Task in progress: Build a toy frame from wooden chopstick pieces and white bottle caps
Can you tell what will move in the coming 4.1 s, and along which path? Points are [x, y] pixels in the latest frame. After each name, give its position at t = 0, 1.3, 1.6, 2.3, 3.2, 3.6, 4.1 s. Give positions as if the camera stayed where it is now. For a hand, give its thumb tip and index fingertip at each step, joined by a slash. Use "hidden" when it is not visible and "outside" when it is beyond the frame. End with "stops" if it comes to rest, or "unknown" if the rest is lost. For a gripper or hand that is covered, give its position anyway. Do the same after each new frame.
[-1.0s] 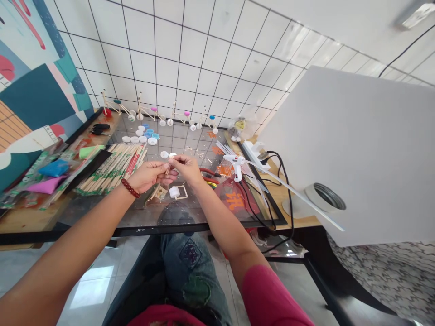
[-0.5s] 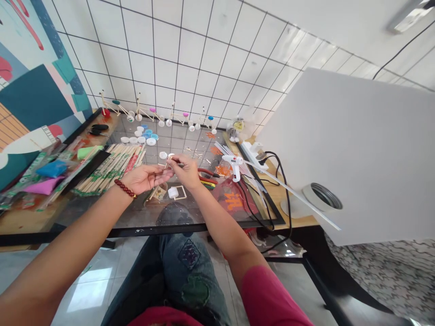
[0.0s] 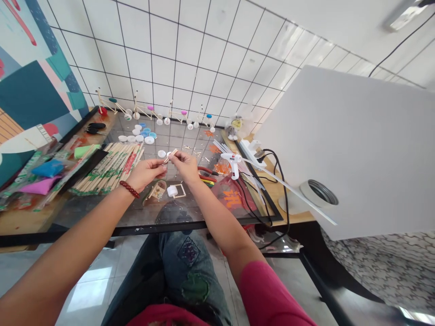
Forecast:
short wooden chopstick piece: [167, 159] [167, 165] [162, 159] [161, 160] [135, 144] [58, 128] [149, 166]
left hand: [168, 168]/[167, 164] [174, 168]/[170, 171] [170, 162]/[164, 166] [170, 164]/[164, 167] [140, 146]/[139, 148] [79, 127]/[73, 131] [146, 165]/[148, 169]
right hand: [167, 154]/[169, 160] [163, 160]/[165, 165] [160, 173]/[160, 147] [159, 171]/[163, 149] unknown

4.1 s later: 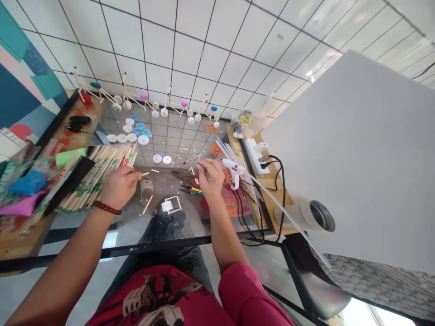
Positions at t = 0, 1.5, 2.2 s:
right hand: [200, 165]/[195, 164] [149, 181]/[154, 182] [143, 188]/[146, 191]

